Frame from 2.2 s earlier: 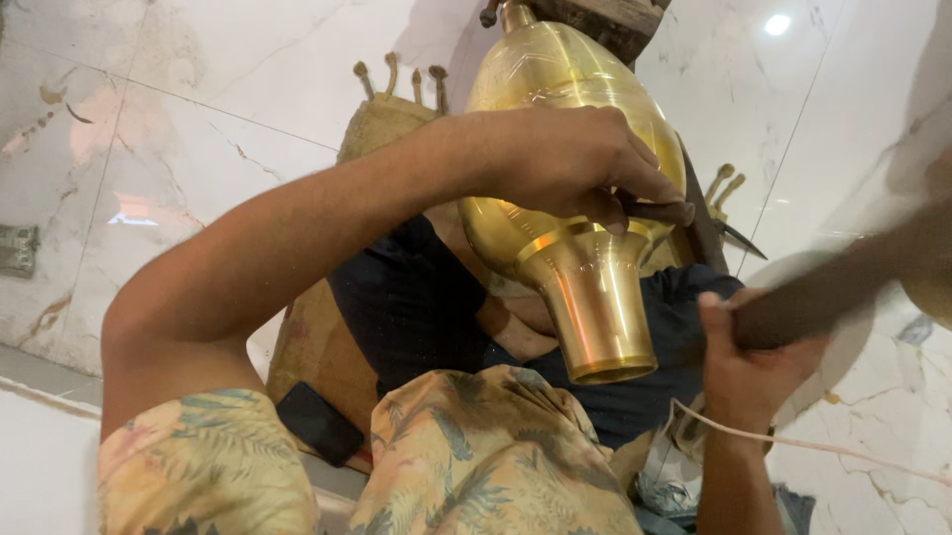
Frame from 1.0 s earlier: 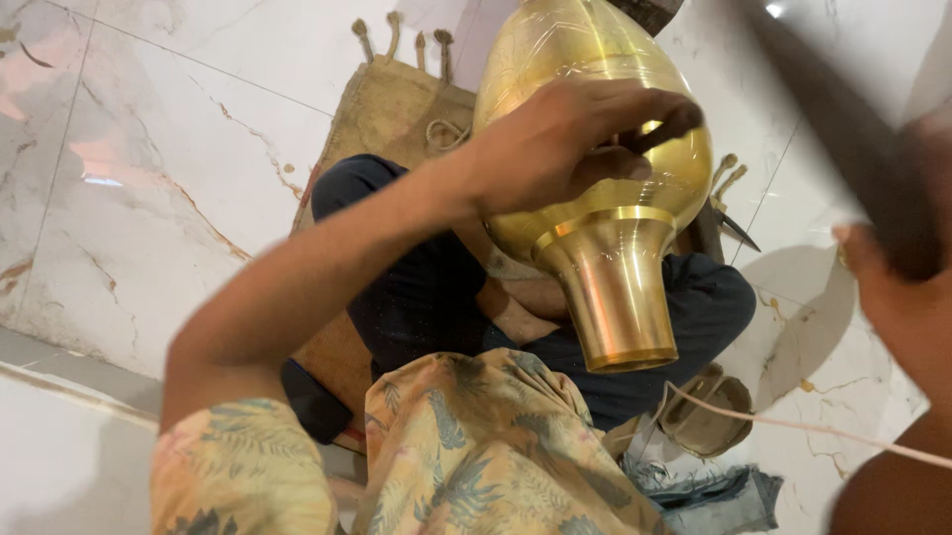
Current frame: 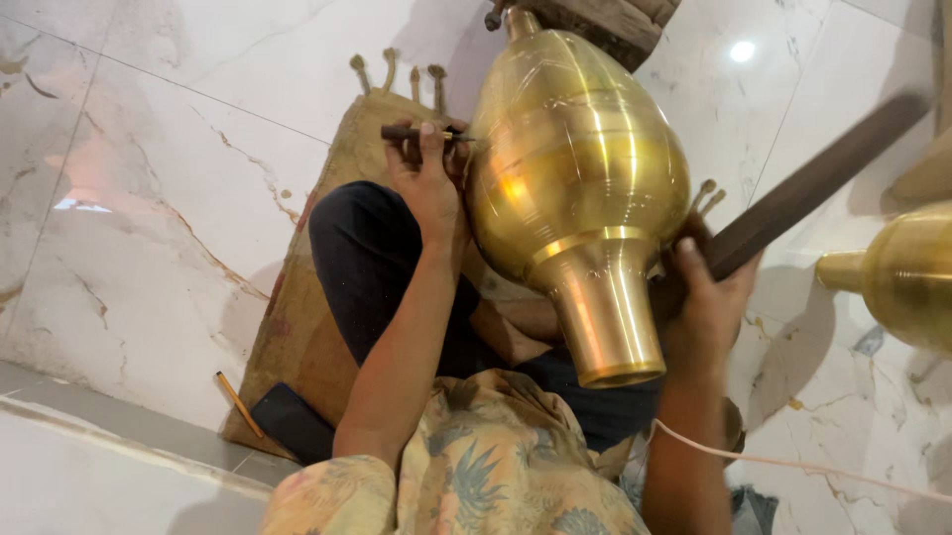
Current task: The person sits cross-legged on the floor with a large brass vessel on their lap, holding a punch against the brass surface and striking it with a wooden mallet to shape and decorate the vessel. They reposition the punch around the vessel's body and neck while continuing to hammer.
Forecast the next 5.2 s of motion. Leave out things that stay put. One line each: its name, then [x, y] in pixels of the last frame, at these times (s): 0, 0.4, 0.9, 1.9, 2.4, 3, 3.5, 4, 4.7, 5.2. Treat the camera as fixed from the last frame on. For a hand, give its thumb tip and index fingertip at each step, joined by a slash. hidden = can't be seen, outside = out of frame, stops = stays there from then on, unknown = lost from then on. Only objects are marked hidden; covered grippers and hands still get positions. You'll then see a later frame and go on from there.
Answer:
dark wooden mallet stick: [796, 201] [738, 232] [751, 283] [629, 269] [777, 259] [764, 240] [783, 92] [858, 69] [755, 204] [647, 246]
small metal punch: [424, 134] [475, 47] [319, 202] [650, 183] [657, 187] [652, 181] [593, 128] [532, 148] [638, 167] [615, 137]
left hand: [420, 110]/[403, 102] [486, 21]/outside [346, 185]/[318, 167] [617, 206]/[676, 178] [625, 207]/[684, 181] [619, 198]/[673, 177] [597, 164]/[613, 109] [573, 159]/[546, 138] [616, 194]/[657, 160] [617, 174]/[639, 113]
right hand: [684, 241]/[749, 208] [648, 259]/[690, 229] [669, 310]/[700, 305] [611, 330]/[665, 277] [659, 310]/[709, 284] [663, 308]/[727, 268] [773, 211]/[820, 108] [814, 157]/[907, 26] [731, 282]/[803, 214] [653, 330]/[702, 258]

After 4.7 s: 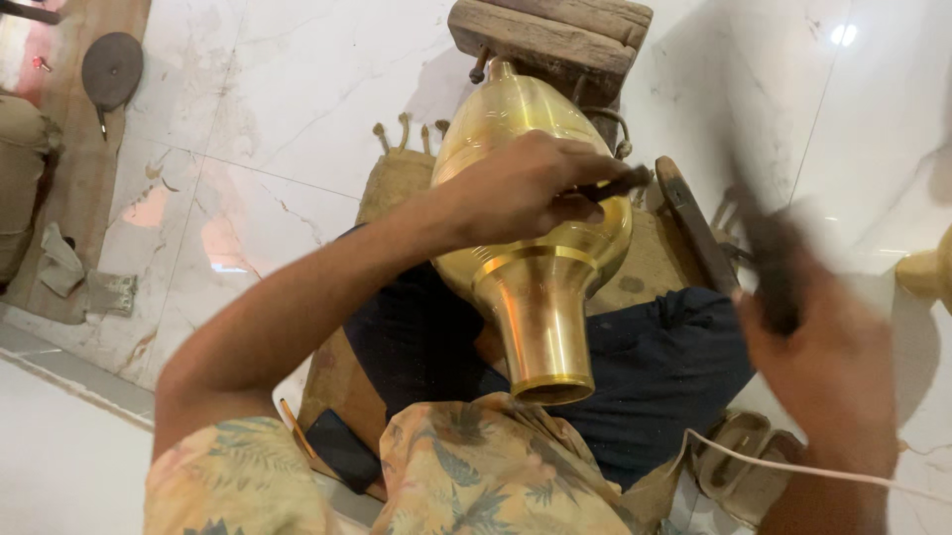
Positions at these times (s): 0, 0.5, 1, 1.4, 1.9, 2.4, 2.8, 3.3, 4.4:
dark wooden mallet stick: [756, 208] [666, 263] [843, 234] [808, 294] [724, 249] [840, 267] [795, 152] [694, 141] [802, 211]
small metal punch: [614, 186] [578, 162] [609, 185] [628, 241] [615, 193] [633, 192] [580, 170] [514, 144] [629, 184]
left hand: [596, 215]/[633, 177] [586, 197]/[597, 136] [597, 219]/[632, 168] [597, 258]/[638, 242] [605, 222]/[648, 194] [608, 220]/[665, 170] [587, 194]/[607, 140] [556, 173]/[546, 129] [602, 210]/[650, 168]
right hand: [747, 294]/[809, 212] [685, 354]/[727, 271] [720, 261]/[836, 173] [669, 322]/[708, 324] [683, 339]/[751, 291] [730, 320]/[824, 278] [786, 250]/[825, 165] [797, 241]/[800, 145] [739, 319]/[800, 287]

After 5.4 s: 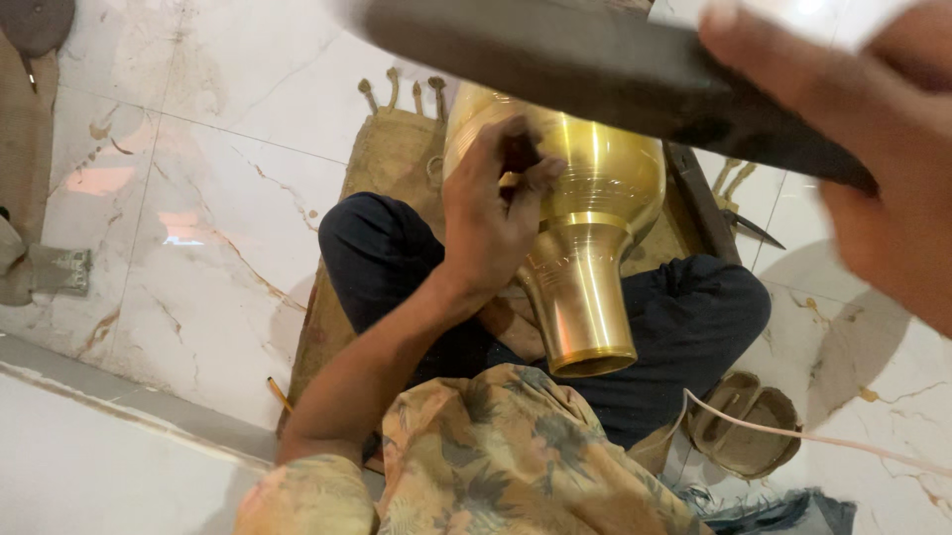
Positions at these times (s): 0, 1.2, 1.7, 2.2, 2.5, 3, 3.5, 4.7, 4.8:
dark wooden mallet stick: [617, 74] [751, 176] [804, 252] [802, 194] [834, 215] [691, 204] [738, 153] [757, 212] [856, 285]
small metal punch: [519, 153] [627, 158] [496, 16] [379, 219] [380, 174] [587, 122] [610, 135] [646, 154] [645, 155]
left hand: [557, 163]/[531, 129] [611, 188]/[650, 146] [529, 41]/[542, 1] [396, 206]/[381, 205] [413, 164]/[394, 148] [601, 158]/[615, 89] [608, 173]/[644, 121] [614, 184]/[685, 136] [613, 180]/[682, 133]
right hand: [813, 143]/[734, 67] [782, 293]/[838, 228] [694, 309]/[757, 284] [695, 262]/[739, 238] [690, 271]/[794, 244] [705, 293]/[743, 211] [793, 247]/[822, 162] [704, 292]/[790, 229] [777, 268]/[943, 252]

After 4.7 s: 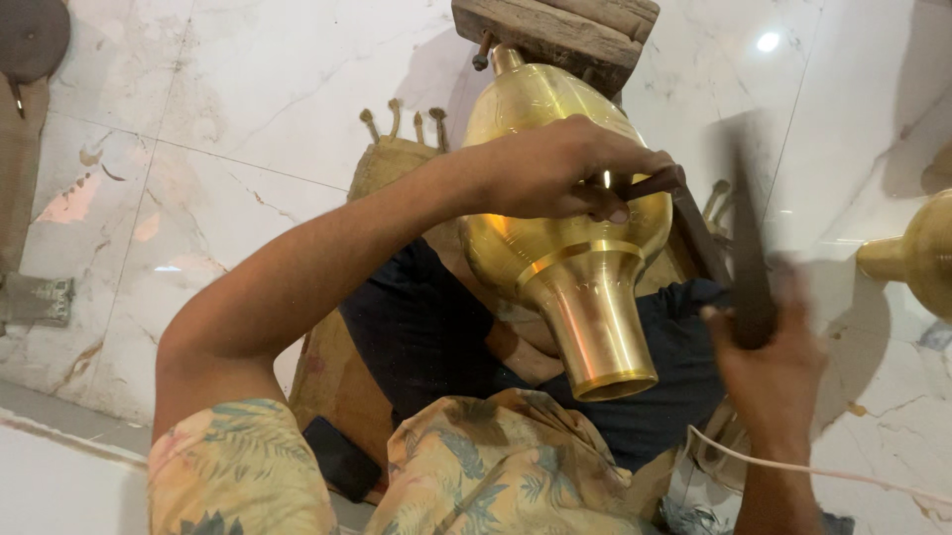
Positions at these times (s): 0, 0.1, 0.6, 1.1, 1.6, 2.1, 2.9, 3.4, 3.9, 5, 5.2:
dark wooden mallet stick: [747, 238] [844, 306] [719, 151] [804, 130] [876, 316] [798, 209] [759, 172] [505, 176] [583, 149] [730, 193] [912, 198]
small metal punch: [647, 184] [647, 186] [590, 169] [544, 149] [648, 183] [655, 179] [604, 166] [508, 220] [519, 193] [566, 161] [570, 164]
left hand: [617, 213]/[684, 169] [616, 209]/[681, 165] [599, 199]/[614, 144] [586, 172]/[580, 118] [626, 205]/[685, 166] [619, 204]/[674, 162] [603, 197]/[619, 143] [547, 208]/[526, 193] [555, 193]/[536, 178] [586, 195]/[572, 128] [586, 195]/[584, 138]
right hand: [699, 314]/[778, 253] [771, 291]/[920, 275] [807, 228]/[818, 156] [781, 229]/[819, 129] [805, 289]/[874, 268] [780, 311]/[844, 248] [842, 263]/[842, 193] [737, 204]/[606, 136] [787, 209]/[645, 107] [798, 301]/[826, 222] [814, 209]/[842, 147]

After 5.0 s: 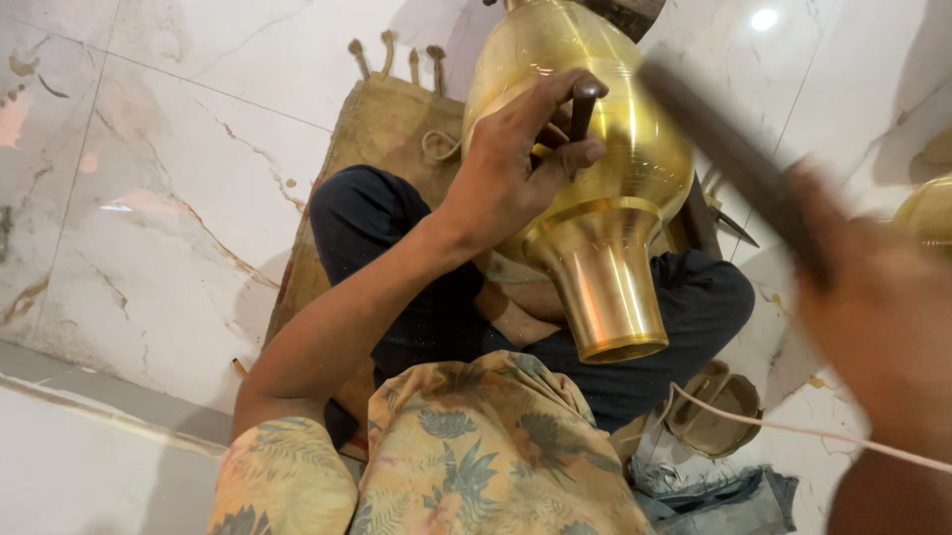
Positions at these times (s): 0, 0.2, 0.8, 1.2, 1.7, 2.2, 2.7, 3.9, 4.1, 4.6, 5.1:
dark wooden mallet stick: [736, 163] [920, 180] [734, 220] [752, 210] [860, 291] [738, 99] [560, 77] [765, 249] [667, 236] [818, 197] [790, 190]
small metal punch: [582, 111] [586, 115] [660, 194] [650, 174] [661, 152] [596, 125] [540, 160] [602, 89] [653, 139] [662, 145] [656, 140]
left hand: [598, 151]/[593, 73] [599, 151]/[606, 87] [632, 213]/[699, 186] [622, 195]/[679, 154] [628, 176]/[686, 140] [605, 164]/[617, 104] [565, 167]/[551, 151] [602, 127]/[627, 63] [631, 174]/[697, 126] [629, 171]/[702, 132] [627, 165]/[697, 126]
right hand: [788, 277]/[829, 199] [822, 185]/[858, 122] [703, 292]/[770, 260] [735, 295]/[808, 244] [792, 266]/[906, 243] [813, 193]/[839, 116] [800, 181]/[700, 86] [666, 295]/[741, 268] [639, 303]/[699, 247] [722, 245]/[789, 223] [704, 255]/[766, 228]

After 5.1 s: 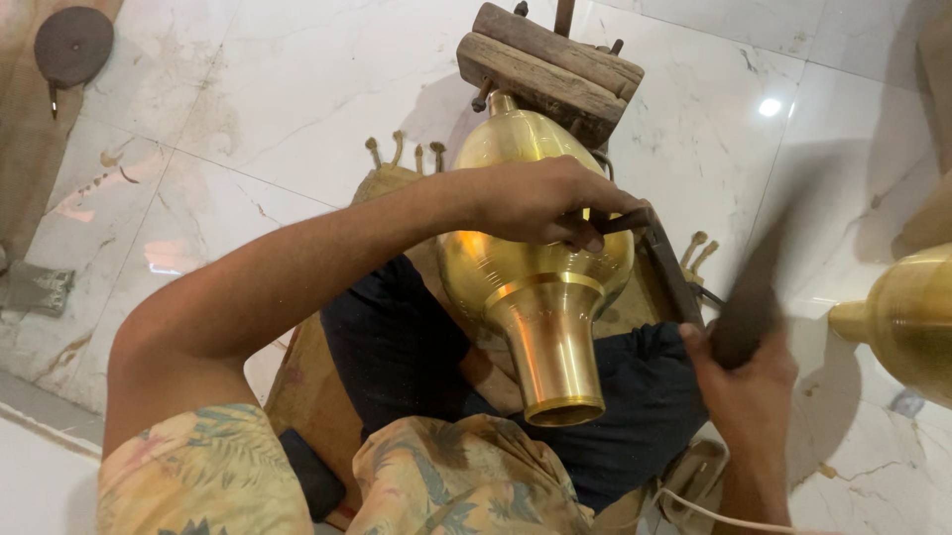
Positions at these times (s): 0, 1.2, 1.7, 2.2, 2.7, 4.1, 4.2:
dark wooden mallet stick: [762, 267] [470, 107] [703, 135] [756, 327] [666, 238] [746, 287] [676, 290]
small metal punch: [617, 223] [494, 220] [549, 196] [620, 257] [565, 188] [614, 216] [621, 222]
left hand: [593, 244]/[652, 211] [531, 221]/[505, 206] [568, 227]/[567, 183] [590, 269]/[620, 257] [572, 220]/[576, 161] [600, 241]/[649, 202] [592, 245]/[642, 208]
right hand: [686, 328]/[744, 304] [670, 211]/[611, 76] [728, 236]/[765, 119] [670, 353]/[732, 343] [715, 331]/[724, 255] [666, 354]/[737, 314] [658, 362]/[708, 305]

